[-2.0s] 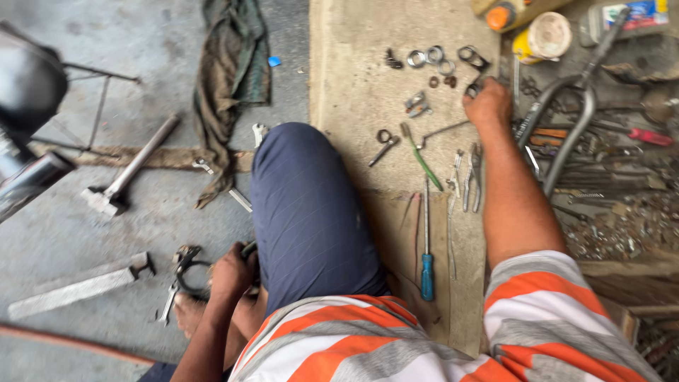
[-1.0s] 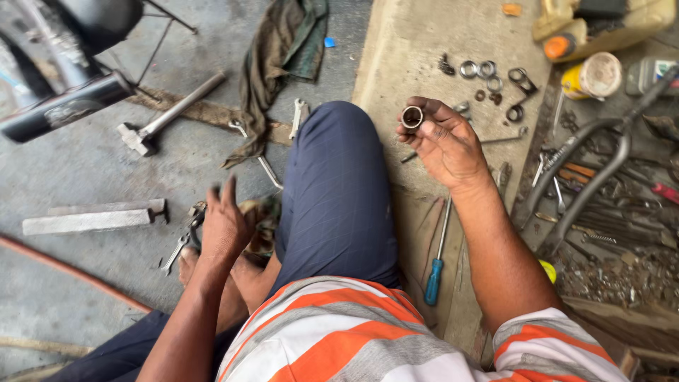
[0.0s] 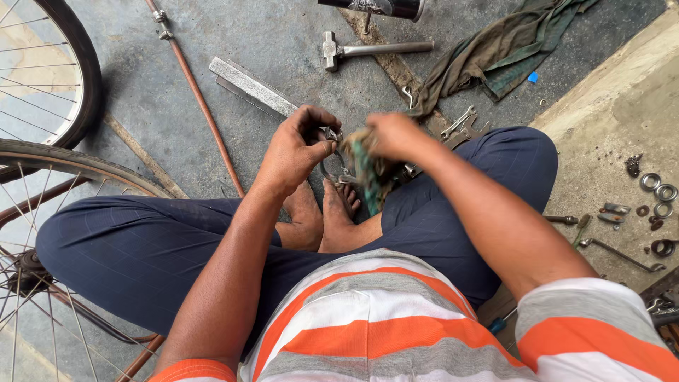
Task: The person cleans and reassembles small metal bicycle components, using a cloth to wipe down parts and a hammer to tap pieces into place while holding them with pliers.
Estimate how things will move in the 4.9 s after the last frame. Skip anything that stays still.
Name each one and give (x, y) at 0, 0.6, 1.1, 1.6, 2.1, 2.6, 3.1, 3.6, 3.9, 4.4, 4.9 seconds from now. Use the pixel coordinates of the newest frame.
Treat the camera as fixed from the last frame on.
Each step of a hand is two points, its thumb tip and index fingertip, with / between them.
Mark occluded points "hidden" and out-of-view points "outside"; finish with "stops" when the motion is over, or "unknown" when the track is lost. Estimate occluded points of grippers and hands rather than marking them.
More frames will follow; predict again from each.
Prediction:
small metal threaded ring: (321, 134) hidden hidden (356, 128) hidden hidden hidden hidden hidden hidden (347, 117)
tan and green rag: (367, 164) (372, 143) (362, 149) (389, 166) (353, 135) (383, 172) (381, 130) (414, 99) (360, 104) (373, 146) (415, 133)
left hand: (332, 148)/(334, 123) (357, 142)/(364, 136) (356, 147)/(362, 140) (359, 138)/(358, 119) (351, 135)/(358, 138) (369, 135)/(372, 117) (363, 134)/(371, 145) (344, 113)/(353, 118) (347, 131)/(355, 147) (359, 128)/(358, 128) (342, 115)/(354, 111)
right hand: (368, 151)/(371, 133) (386, 144)/(381, 123) (370, 156)/(368, 145) (394, 122)/(385, 120) (374, 176)/(362, 157) (397, 113)/(383, 99) (376, 151)/(373, 135) (430, 96)/(448, 64) (373, 184)/(363, 169) (381, 145)/(378, 120) (439, 94)/(439, 68)

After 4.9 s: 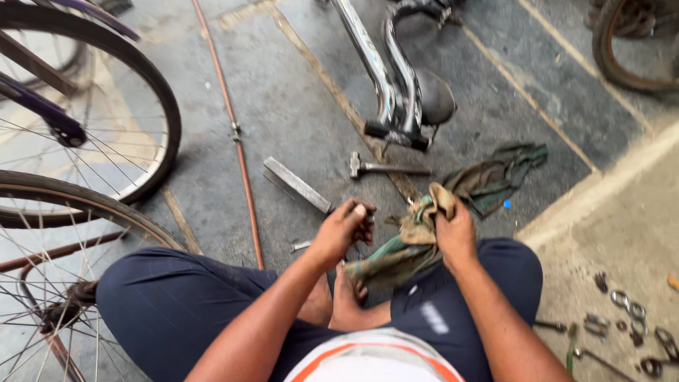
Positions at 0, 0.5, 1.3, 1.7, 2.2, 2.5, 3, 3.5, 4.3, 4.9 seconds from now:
small metal threaded ring: (364, 214) (371, 217) (382, 221) (385, 222) (377, 220) (373, 219) (376, 222) (379, 226) (359, 231) (454, 268)
tan and green rag: (416, 236) (397, 220) (402, 241) (427, 224) (397, 244) (423, 235) (386, 253) (420, 234) (378, 270) (379, 245)
left hand: (364, 209)/(373, 208) (378, 217)/(385, 231) (388, 233)/(392, 209) (381, 212)/(389, 212) (391, 229)/(389, 221) (375, 212)/(383, 218) (386, 221)/(385, 222) (380, 218)/(387, 215) (366, 223)/(364, 214) (356, 275)/(373, 262)
right hand: (436, 209)/(437, 192) (389, 233)/(383, 220) (397, 223)/(398, 211) (431, 204)/(435, 197) (389, 233)/(397, 231) (423, 215)/(425, 207) (396, 246)/(390, 237) (428, 219)/(424, 207) (384, 244)/(394, 212) (590, 328)/(607, 321)

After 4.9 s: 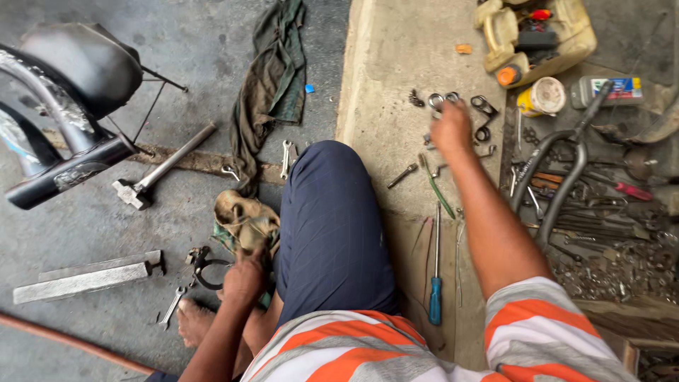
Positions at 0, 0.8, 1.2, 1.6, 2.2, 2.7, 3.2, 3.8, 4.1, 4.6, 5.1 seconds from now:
small metal threaded ring: (307, 190) (451, 116) stops
tan and green rag: (246, 223) (196, 207) (239, 187) (268, 153) (240, 166) (240, 166) (240, 166) (240, 166) (281, 153) (277, 83) (266, 87)
bicycle brake caliper: (206, 267) (206, 267) (206, 267) (218, 247) (179, 239) (159, 247) (154, 268) (159, 264) (157, 257) (216, 312) (239, 306)
left hand: (255, 263)/(259, 238) (198, 227)/(191, 207) (276, 224)/(274, 201) (225, 248)/(204, 249) (189, 240)/(180, 225) (182, 247)/(172, 229) (189, 243)/(191, 232) (179, 245)/(172, 246) (182, 248)/(169, 241) (221, 272)/(231, 258) (235, 271)/(243, 259)
right hand: (433, 123)/(439, 106) (223, 203)/(214, 179) (263, 162)/(259, 145) (274, 123)/(274, 113) (230, 205)/(229, 211) (202, 216)/(178, 195) (203, 256)/(182, 243) (201, 193)/(203, 189) (287, 155)/(277, 137) (299, 60)/(313, 22) (481, 151)/(481, 141)

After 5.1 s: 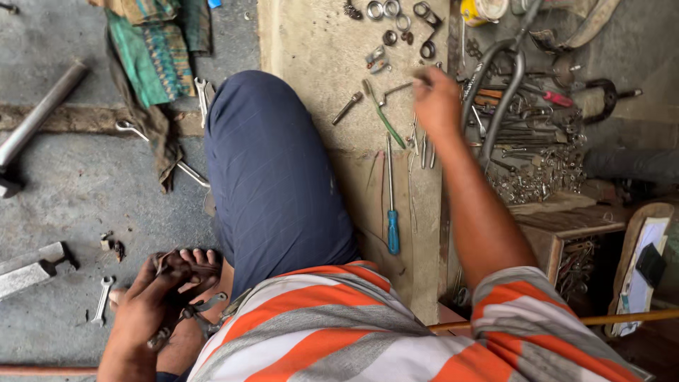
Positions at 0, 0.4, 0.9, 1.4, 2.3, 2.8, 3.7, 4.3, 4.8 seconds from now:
bicycle brake caliper: (189, 308) (195, 287) (148, 341) (132, 359) outside (143, 380) (123, 332) (147, 300) (137, 296)
steel pliers: (428, 149) (372, 144) (269, 135) (139, 306) (130, 324) (136, 314) (129, 276) (136, 259) (149, 248)
left hand: (174, 271)/(182, 256) (165, 260)/(172, 238) (114, 290)/(137, 264) (107, 296)/(127, 266) (181, 310)/(176, 283) (181, 290)/(171, 271) (71, 307)/(123, 244) (142, 254)/(192, 248) (156, 260)/(153, 234)
right hand: (417, 84)/(415, 72) (420, 126)/(435, 124) (295, 127)/(290, 121) (197, 276)/(183, 275) (198, 279)/(226, 278) (195, 280)/(200, 261) (195, 248)/(230, 240) (181, 244)/(220, 231) (182, 237)/(224, 225)

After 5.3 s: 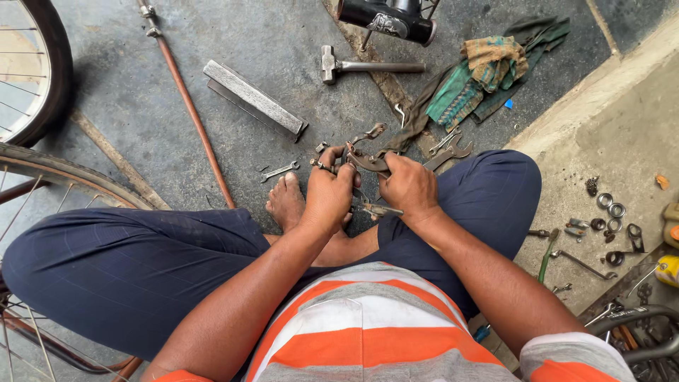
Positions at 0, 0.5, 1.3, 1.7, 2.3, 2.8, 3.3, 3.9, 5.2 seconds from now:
bicycle brake caliper: (353, 170) (333, 159) (337, 174) (334, 178) (331, 183) (327, 184) (330, 183) (348, 188) (334, 189)
steel pliers: (371, 163) (391, 147) (387, 173) (393, 169) (396, 179) (398, 183) (395, 181) (393, 165) (393, 172)
left hand: (351, 163)/(352, 153) (337, 153)/(341, 139) (339, 171)/(352, 156) (335, 175)/(344, 160) (333, 179)/(342, 162) (329, 177)/(337, 156) (331, 178)/(339, 159) (355, 181)/(368, 166) (340, 180)/(353, 164)
right hand: (379, 168)/(389, 167) (393, 158)/(409, 156) (391, 192)/(369, 178) (391, 184)/(382, 198) (396, 196)/(388, 203) (400, 199)/(416, 215) (379, 192)/(399, 211) (376, 175)/(390, 200) (384, 188)/(379, 201)

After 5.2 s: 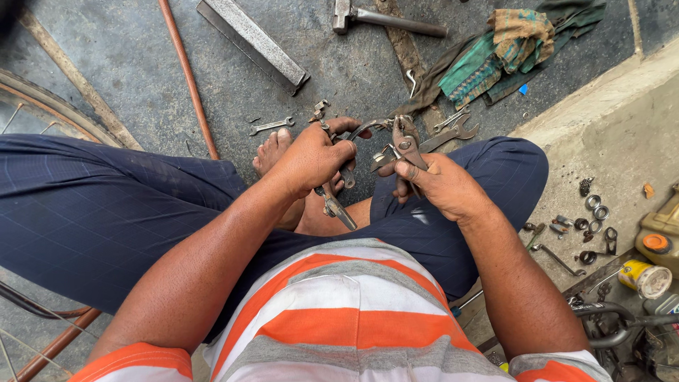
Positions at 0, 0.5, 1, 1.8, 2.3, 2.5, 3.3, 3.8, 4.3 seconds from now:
bicycle brake caliper: (342, 157) (341, 158) (333, 151) (349, 149) (345, 160) (351, 165) (349, 174) (358, 162) (349, 140)
steel pliers: (407, 149) (412, 152) (412, 147) (388, 154) (384, 163) (389, 166) (384, 168) (384, 160) (383, 153)
left hand: (351, 149)/(365, 132) (350, 152)/(361, 131) (354, 133)/(342, 104) (273, 125)/(267, 114) (332, 150)/(365, 130) (341, 158)/(375, 141) (350, 169)/(340, 162) (363, 161)/(350, 157) (365, 150)/(354, 153)
right hand: (396, 165)/(385, 177) (407, 168)/(396, 178) (397, 157)/(409, 181) (396, 164)/(411, 160) (393, 173)/(405, 165) (394, 173)/(409, 166) (389, 170)/(403, 169) (399, 163)/(404, 165) (404, 157)/(408, 158)

